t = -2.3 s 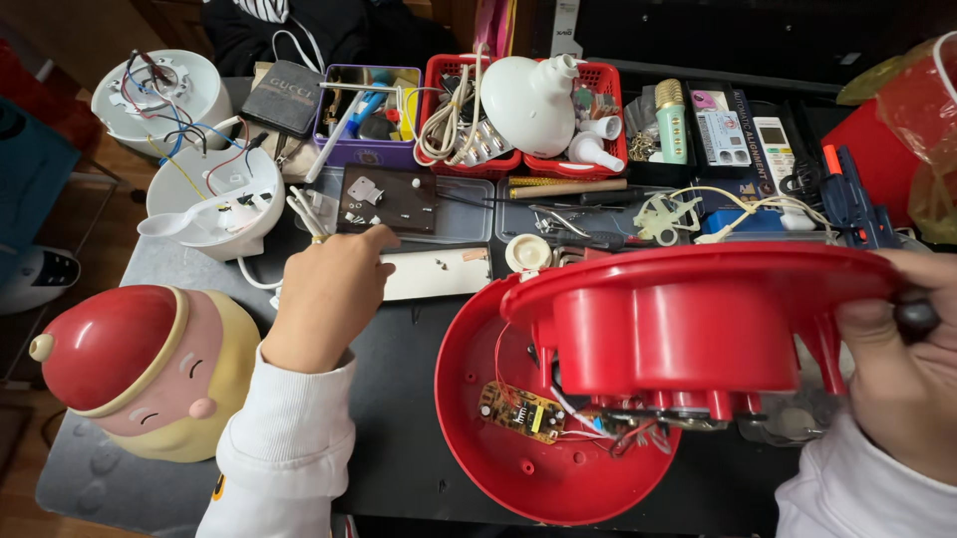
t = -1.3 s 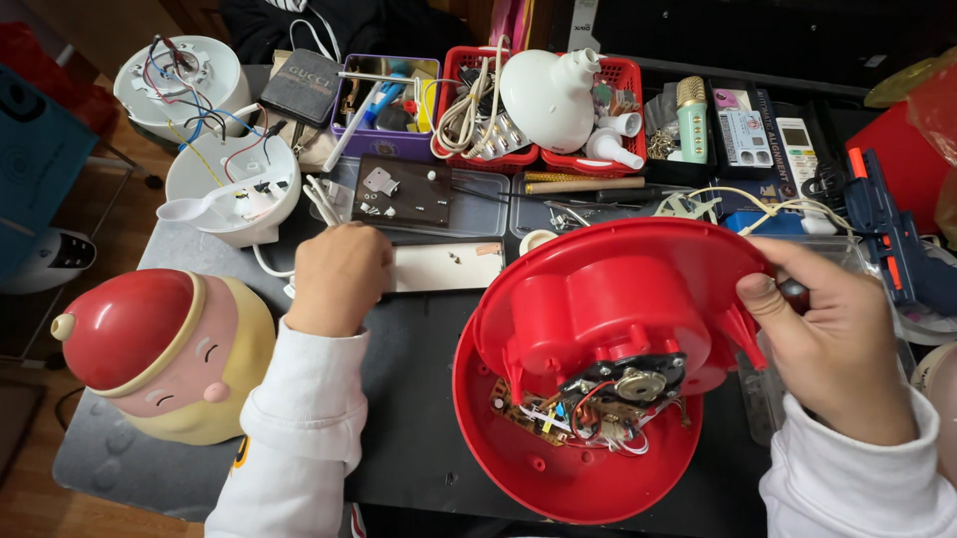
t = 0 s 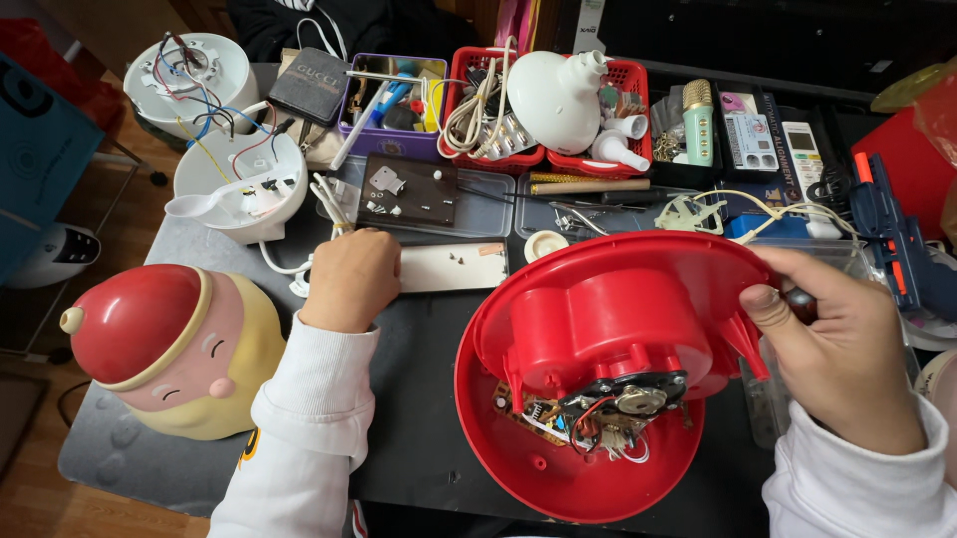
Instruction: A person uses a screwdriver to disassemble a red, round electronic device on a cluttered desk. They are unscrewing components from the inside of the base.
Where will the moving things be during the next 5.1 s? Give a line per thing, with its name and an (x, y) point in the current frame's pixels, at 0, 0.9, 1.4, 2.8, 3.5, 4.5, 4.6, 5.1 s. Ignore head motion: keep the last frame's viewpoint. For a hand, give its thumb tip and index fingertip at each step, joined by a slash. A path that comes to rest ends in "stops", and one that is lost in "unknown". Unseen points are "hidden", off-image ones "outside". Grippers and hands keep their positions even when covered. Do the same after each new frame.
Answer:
red round plastic cover with motor and circuit board: (621, 326) (623, 326) (622, 327) (591, 351) (604, 348) (604, 348) (604, 348) (584, 349)
red and black screwdriver: (799, 303) (799, 304) (798, 305) (736, 287) hidden (841, 404) (761, 414) (675, 422)
small silver screw: hidden hidden hidden hidden (619, 410) (747, 366) (690, 385) (609, 398)
left hand: (374, 276)/(383, 276) (369, 269)/(379, 269) (381, 275)/(383, 272) (522, 303)/(538, 309) (624, 439)/(615, 428) (520, 309)/(525, 299) (538, 354)/(553, 312) (514, 402)/(586, 304)
right hand: (744, 286)/(740, 259) (743, 289)/(734, 260) (740, 291)/(733, 258) (695, 271)/(681, 235) (637, 429)/(629, 409) (746, 362)/(774, 348) (697, 389)/(713, 377) (622, 398)/(631, 405)

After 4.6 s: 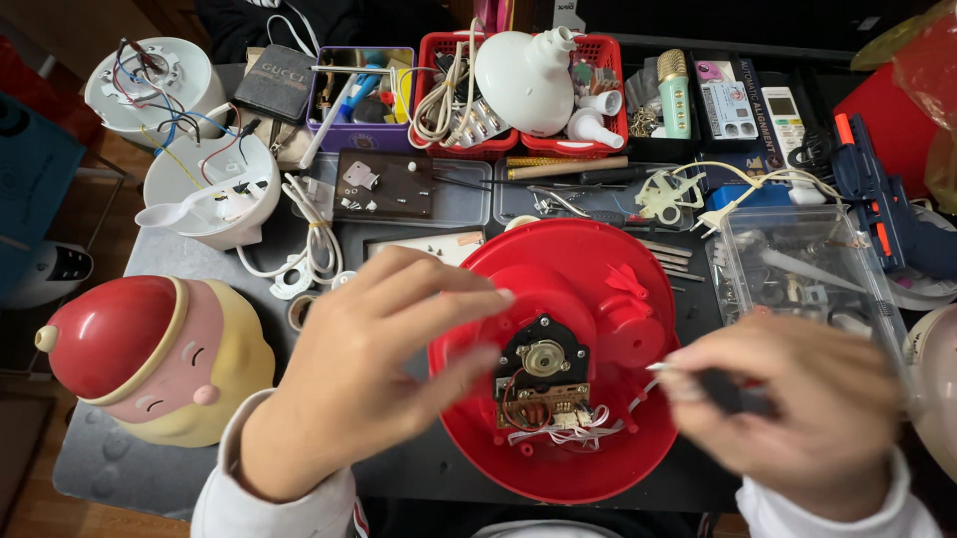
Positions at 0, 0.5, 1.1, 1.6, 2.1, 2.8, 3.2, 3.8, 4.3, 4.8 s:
red round plastic cover with motor and circuit board: (556, 338) (550, 337) (570, 319) (572, 282) (581, 285) (584, 289) (577, 286) stops
red and black screwdriver: (727, 392) (645, 405) (658, 387) (676, 369) (658, 365) (650, 374) hidden hidden hidden hidden
small silver screw: (656, 366) (579, 384) (590, 364) (603, 351) (591, 345) hidden hidden hidden hidden hidden
left hand: (498, 345)/(509, 303) (490, 393)/(552, 291) (531, 384)/(559, 276) (545, 351)/(550, 272) (550, 352)/(556, 274) (549, 355)/(559, 281) (524, 343)/(579, 299) (569, 389)/(582, 302) (566, 386)/(582, 304) (579, 383)/(575, 297)
right hand: (664, 370)/(679, 357) (592, 383)/(601, 390) (600, 365)/(610, 364) (613, 347)/(626, 350) (600, 344)/(612, 346) (607, 352)/(603, 351) (609, 345)/(609, 346) (599, 346)/(605, 346) (595, 348)/(600, 347) (595, 340)/(597, 339)

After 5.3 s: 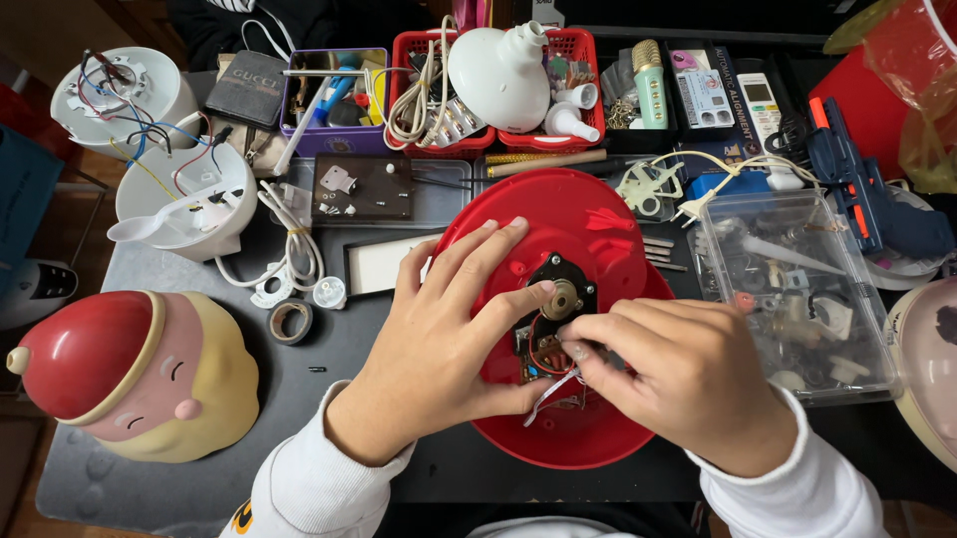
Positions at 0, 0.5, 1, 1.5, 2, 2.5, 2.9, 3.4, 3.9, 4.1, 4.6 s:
red and black screwdriver: hidden hidden (706, 357) (635, 373) (625, 367) (705, 373) (681, 364) (629, 361) stops
small silver screw: hidden hidden hidden hidden hidden hidden (610, 326) (559, 336) hidden hidden hidden
right hand: (573, 335)/(579, 341) (569, 336)/(575, 333) (660, 330)/(639, 312) (598, 342)/(587, 349) (586, 341)/(594, 347) (642, 343)/(633, 339) (598, 337)/(620, 339) (579, 330)/(571, 339) (588, 319)/(569, 336) (586, 321)/(574, 344) (583, 328)/(576, 335)

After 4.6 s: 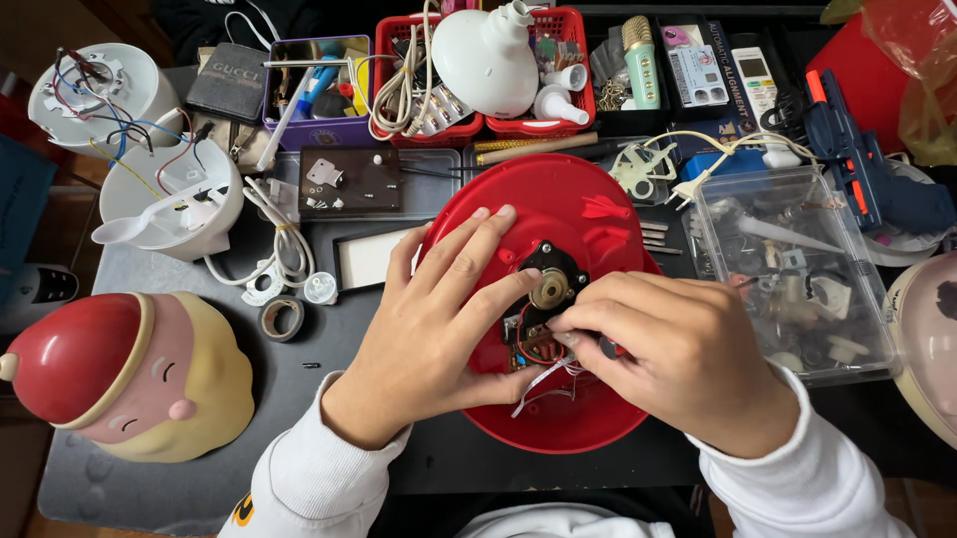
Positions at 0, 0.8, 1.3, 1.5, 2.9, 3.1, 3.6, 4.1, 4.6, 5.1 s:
red and black screwdriver: (613, 348) (608, 346) (610, 338) (613, 331) (688, 349) (692, 360) (687, 377) (686, 377) (691, 398) hidden
left hand: (553, 363)/(535, 277) (552, 362)/(531, 277) (551, 347)/(534, 325) (553, 350)/(542, 323) (544, 348)/(528, 324) (545, 351)/(529, 324) (546, 352)/(529, 320) (548, 352)/(531, 325) (550, 357)/(522, 301) (550, 358)/(518, 306)
right hand: (570, 317)/(563, 325) (563, 322)/(565, 327) (561, 316)/(565, 320) (572, 306)/(574, 319) (726, 379)/(765, 375) (730, 384)/(775, 396) (721, 398)/(761, 433) (714, 400)/(750, 426) (714, 435)/(748, 451) (615, 337)/(590, 345)

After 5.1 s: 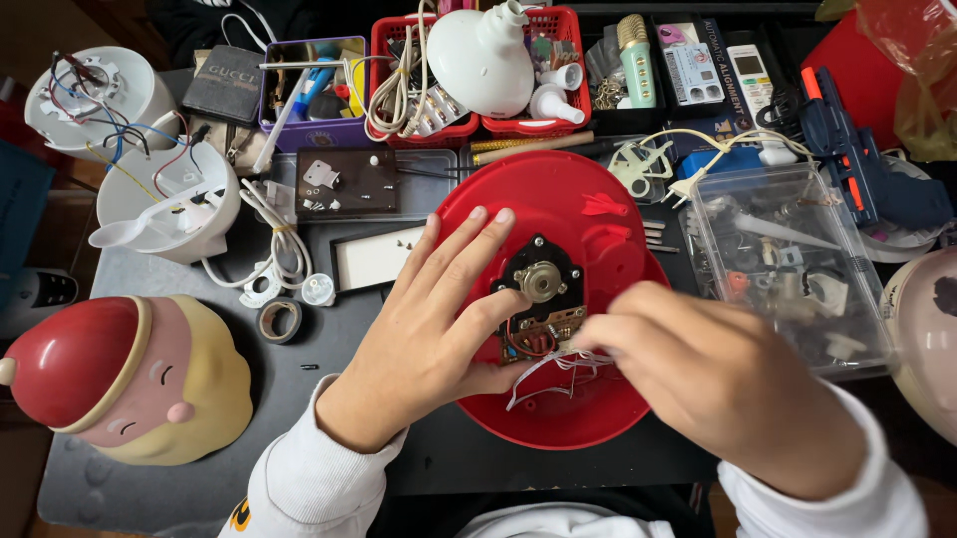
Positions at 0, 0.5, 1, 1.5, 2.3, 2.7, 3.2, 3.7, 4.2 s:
red and black screwdriver: hidden hidden hidden hidden hidden hidden hidden (641, 330) (742, 368)
left hand: (546, 354)/(513, 303) (547, 352)/(515, 305) (547, 353)/(515, 304) (554, 357)/(519, 311) (553, 345)/(528, 328) stops
right hand: (610, 333)/(585, 341) (580, 320)/(575, 335) (579, 333)/(576, 326) (570, 325)/(574, 325) (562, 318)/(575, 319) (575, 314)/(575, 315) (572, 308)/(580, 314) (581, 307)/(591, 305) (811, 388)/(838, 398)

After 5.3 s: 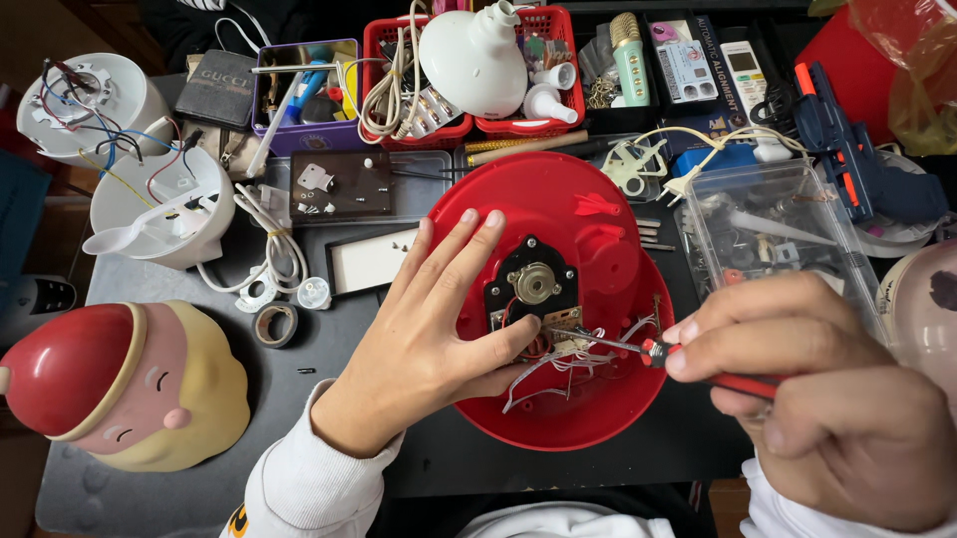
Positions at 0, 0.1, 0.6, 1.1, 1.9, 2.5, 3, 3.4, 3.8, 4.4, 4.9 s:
red and black screwdriver: (688, 365) (686, 375) (665, 397) (648, 433) (631, 420) (663, 397) (853, 432) (607, 319) hidden hidden hidden
left hand: (540, 353)/(522, 323) (541, 353)/(521, 323) (538, 352)/(520, 319) (540, 354)/(510, 310) (541, 354)/(511, 309) (543, 355)/(512, 311) (540, 355)/(509, 311) stops
right hand: (727, 389)/(792, 442) (714, 409)/(792, 461) (707, 464)/(768, 506) (642, 462)/(639, 477) (639, 478)/(630, 458) (666, 436)/(709, 429) (765, 444)/(779, 394) (575, 317)/(573, 338) (575, 321)/(562, 325) (554, 318)/(556, 323) (555, 318)/(555, 321)

